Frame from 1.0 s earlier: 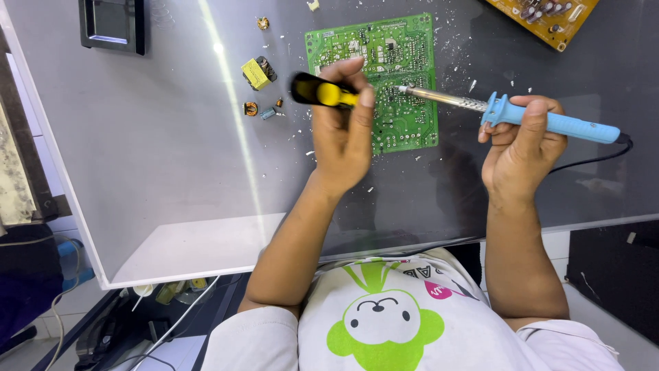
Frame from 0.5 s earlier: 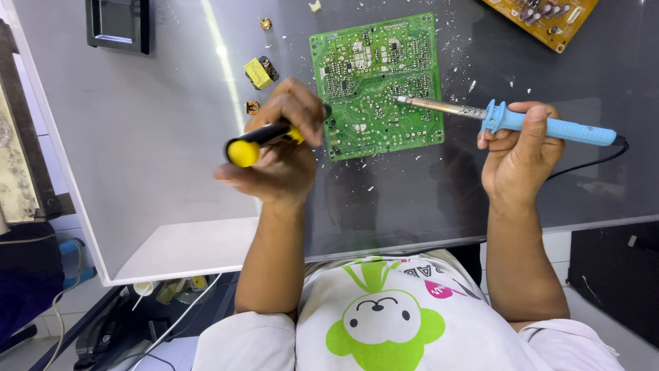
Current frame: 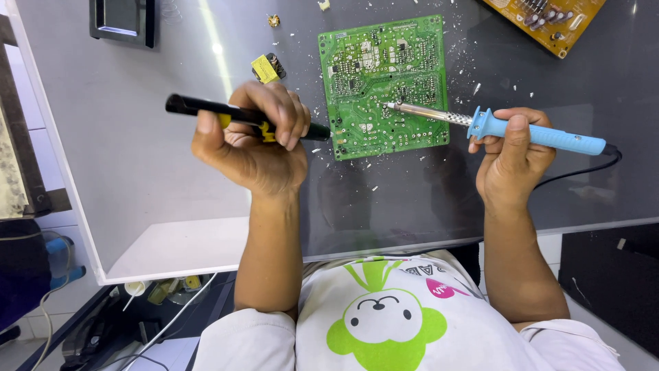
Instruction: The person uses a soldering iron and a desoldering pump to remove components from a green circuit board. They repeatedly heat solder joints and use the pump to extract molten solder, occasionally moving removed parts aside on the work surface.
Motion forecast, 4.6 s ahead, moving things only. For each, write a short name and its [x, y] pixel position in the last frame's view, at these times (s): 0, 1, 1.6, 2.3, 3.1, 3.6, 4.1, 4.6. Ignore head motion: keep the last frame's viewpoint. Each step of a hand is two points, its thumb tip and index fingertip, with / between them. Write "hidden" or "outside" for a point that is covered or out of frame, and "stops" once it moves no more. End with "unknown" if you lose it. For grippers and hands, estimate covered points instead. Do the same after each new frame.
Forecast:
blue soldering iron: [498, 127] [478, 130] [474, 133] [438, 145] [467, 148] [468, 146] [460, 154] [445, 163]
black and yellow desoldering pump: [255, 120] [282, 104] [288, 104] [291, 106] [294, 109] [293, 114] [295, 117] [287, 117]
left hand: [209, 116]/[278, 124] [267, 104]/[294, 77] [282, 102]/[305, 73] [284, 103]/[310, 76] [290, 108]/[316, 82] [291, 113]/[317, 87] [291, 118]/[316, 90] [287, 116]/[292, 89]
right hand: [519, 116]/[501, 120] [495, 121]/[483, 121] [490, 125]/[480, 124] [443, 141]/[445, 126] [482, 140]/[470, 136] [477, 135]/[471, 135] [465, 145]/[463, 143] [449, 158]/[450, 157]

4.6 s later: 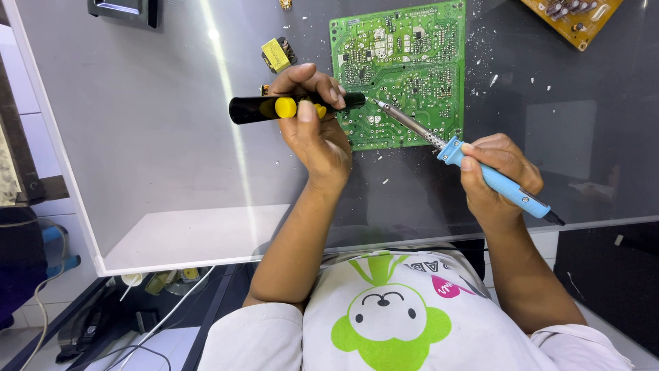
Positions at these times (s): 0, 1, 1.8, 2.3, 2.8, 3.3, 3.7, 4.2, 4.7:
blue soldering iron: [461, 158] [503, 156] [476, 159] [492, 150] [536, 137] [596, 136] [594, 138] [520, 139] [507, 149]
black and yellow desoldering pump: [305, 106] [295, 136] [275, 103] [299, 69] [346, 50] [443, 49] [332, 52] [312, 78] [281, 72]
green circuit board: [398, 76] [398, 76] [398, 76] [398, 76] [428, 76] [490, 11] [434, 51] [403, 81] [411, 80]
left hand: [305, 105]/[310, 77] [231, 183]/[327, 150] [271, 98]/[273, 80] [320, 62]/[309, 35] [370, 47]/[354, 53] [436, 55]/[457, 25] [374, 18]/[359, 20] [334, 54]/[330, 51] [311, 63]/[281, 13]
right hand: [466, 153]/[466, 152] [515, 154]/[510, 142] [483, 158]/[481, 145] [506, 150]/[502, 137] [561, 140]/[549, 128] [633, 144]/[611, 128] [629, 148]/[607, 130] [525, 147]/[532, 132] [519, 143]/[505, 137]

